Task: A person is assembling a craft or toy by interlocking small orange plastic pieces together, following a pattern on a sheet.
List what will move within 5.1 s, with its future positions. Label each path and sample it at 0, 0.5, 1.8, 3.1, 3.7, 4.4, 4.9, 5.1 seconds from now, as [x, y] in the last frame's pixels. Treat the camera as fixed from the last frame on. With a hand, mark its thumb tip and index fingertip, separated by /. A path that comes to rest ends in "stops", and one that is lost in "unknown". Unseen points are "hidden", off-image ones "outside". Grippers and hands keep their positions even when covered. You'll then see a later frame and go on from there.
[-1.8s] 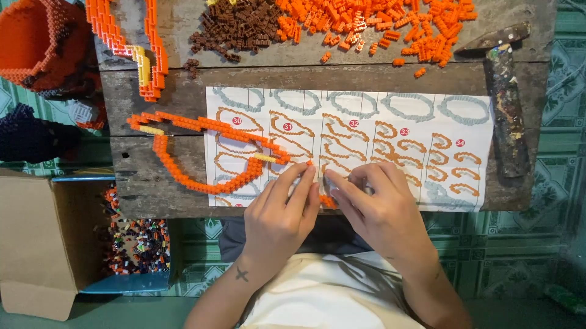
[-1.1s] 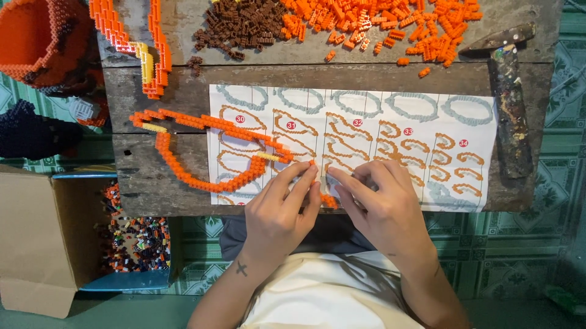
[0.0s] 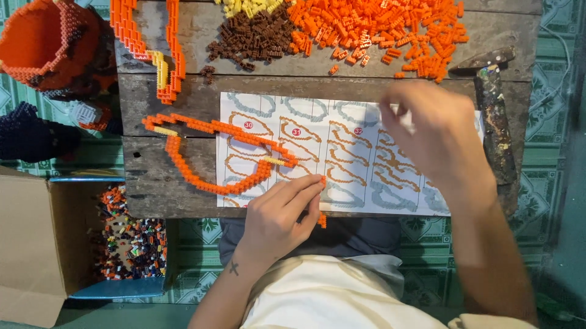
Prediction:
small orange brick: [333, 69] [333, 69] [333, 69] hidden hidden [334, 182] [334, 181] hidden
left hand: [313, 198]/[321, 184] [320, 205]/[325, 193] [326, 204]/[330, 192] [322, 208]/[329, 191] [323, 207]/[331, 189] [329, 206]/[334, 190] stops
right hand: [386, 112]/[385, 101] [366, 185]/[371, 177] [335, 188]/[336, 185] [350, 100]/[351, 96] [372, 194]/[361, 178] [342, 187]/[339, 182] [338, 186]/[338, 182] [336, 189]/[332, 181]

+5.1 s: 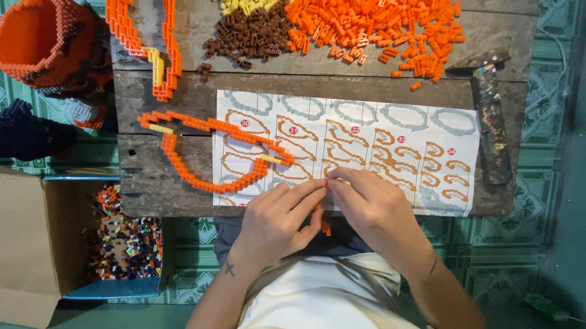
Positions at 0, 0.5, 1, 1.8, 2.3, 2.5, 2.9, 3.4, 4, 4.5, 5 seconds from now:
small orange brick: hidden hidden hidden hidden [432, 53] [431, 54] [403, 88] [369, 132] [329, 183] [328, 183] hidden
right hand: [330, 189]/[326, 181] [350, 190]/[341, 171] [448, 48]/[446, 14] [456, 40]/[450, 25] [438, 59]/[439, 43] [441, 56]/[439, 45] [387, 156]/[383, 142] [344, 185]/[341, 182] [336, 187]/[332, 183] [334, 188]/[329, 181] [338, 205]/[328, 183]

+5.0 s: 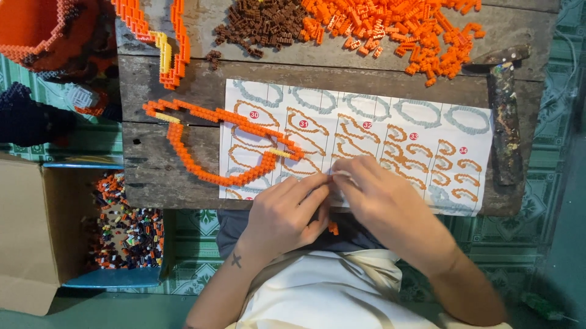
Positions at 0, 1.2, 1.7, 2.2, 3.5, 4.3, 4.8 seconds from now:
small orange brick: hidden [361, 173] [337, 176] [335, 174] hidden hidden hidden
small orange brick: hidden hidden hidden hidden [423, 81] [344, 173] [344, 173]
left hand: [322, 201]/[327, 188] [319, 203]/[332, 181] [324, 199]/[334, 182] [324, 199]/[334, 183] [316, 203]/[335, 173] [322, 197]/[340, 176] [323, 198]/[340, 177]
right hand: [345, 201]/[335, 177] [368, 178]/[368, 173] [347, 183]/[342, 174] [343, 179]/[337, 173] [424, 86]/[427, 74] [354, 179]/[351, 174] [355, 182]/[352, 173]

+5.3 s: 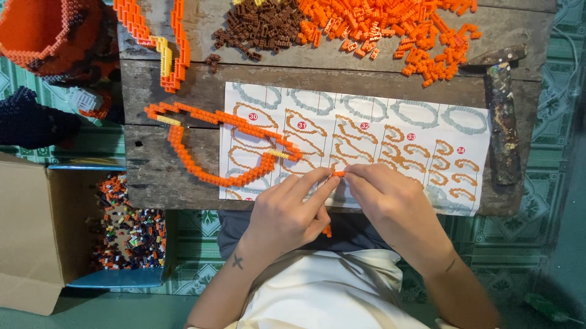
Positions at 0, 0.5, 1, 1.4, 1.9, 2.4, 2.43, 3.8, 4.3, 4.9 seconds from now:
short curved strip of orange bricks: [323, 197] [319, 199] [317, 198] [316, 189] [303, 177] [304, 175] [304, 175] [302, 169] [304, 168] [311, 163]
orange brick loop with two yellow pieces: [223, 144] [224, 145] [181, 137] [177, 134] stops
small orange brick: hidden hidden hidden hidden hidden hidden hidden [403, 75] [387, 123] [367, 181]
left hand: [321, 199]/[338, 176] [259, 183]/[259, 159] [219, 174]/[213, 157] [307, 225]/[310, 199] [304, 202]/[307, 185] [308, 201]/[311, 185] [310, 201]/[312, 187] [317, 199]/[321, 190] [318, 198]/[322, 187] [323, 196]/[329, 181]
right hand: [349, 185]/[343, 171] [354, 185]/[349, 175] [350, 181]/[344, 173] [352, 177]/[340, 154] [382, 190]/[379, 176] [379, 186]/[378, 175] [379, 186]/[378, 175] [411, 79]/[404, 71] [399, 172]/[387, 152] [377, 196]/[376, 187]

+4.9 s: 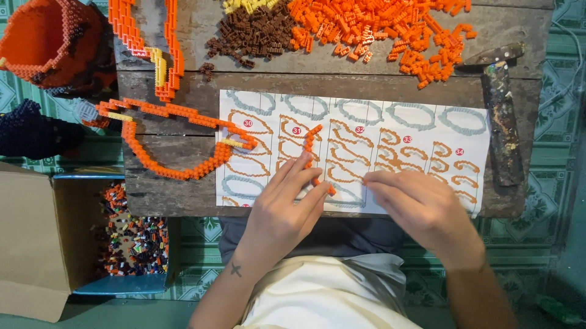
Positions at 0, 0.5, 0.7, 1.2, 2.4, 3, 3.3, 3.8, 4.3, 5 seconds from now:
small orange brick: [364, 182] [338, 188] [334, 189] [333, 189] hidden hidden hidden hidden hidden hidden
right hand: [375, 197]/[373, 187] [351, 202]/[348, 196] [346, 203]/[343, 198] [346, 203]/[344, 197] [389, 165]/[378, 146] [369, 198]/[363, 183] [370, 202]/[363, 185] [351, 201]/[348, 197] [349, 202]/[344, 197] [345, 192]/[339, 191]

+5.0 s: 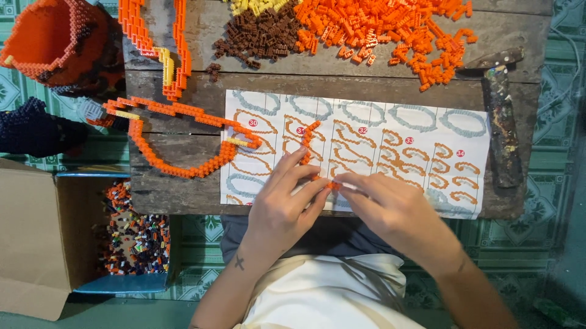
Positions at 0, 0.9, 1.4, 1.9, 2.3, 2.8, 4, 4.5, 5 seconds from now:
small orange brick: hidden hidden hidden [470, 32] [409, 143] hidden [339, 191] [338, 191] hidden
left hand: [330, 189]/[328, 181] [324, 191]/[324, 183] [323, 191]/[323, 183] [323, 191]/[323, 183] [318, 189]/[320, 181] [317, 189]/[322, 180] [323, 193]/[322, 183] stops
right hand: [347, 191]/[341, 190] [503, 36]/[494, 9] [475, 39]/[471, 21] [480, 34]/[478, 18] [415, 151]/[413, 136] [374, 199]/[374, 192] [349, 200]/[350, 197] [347, 202]/[348, 199] [401, 124]/[396, 115]

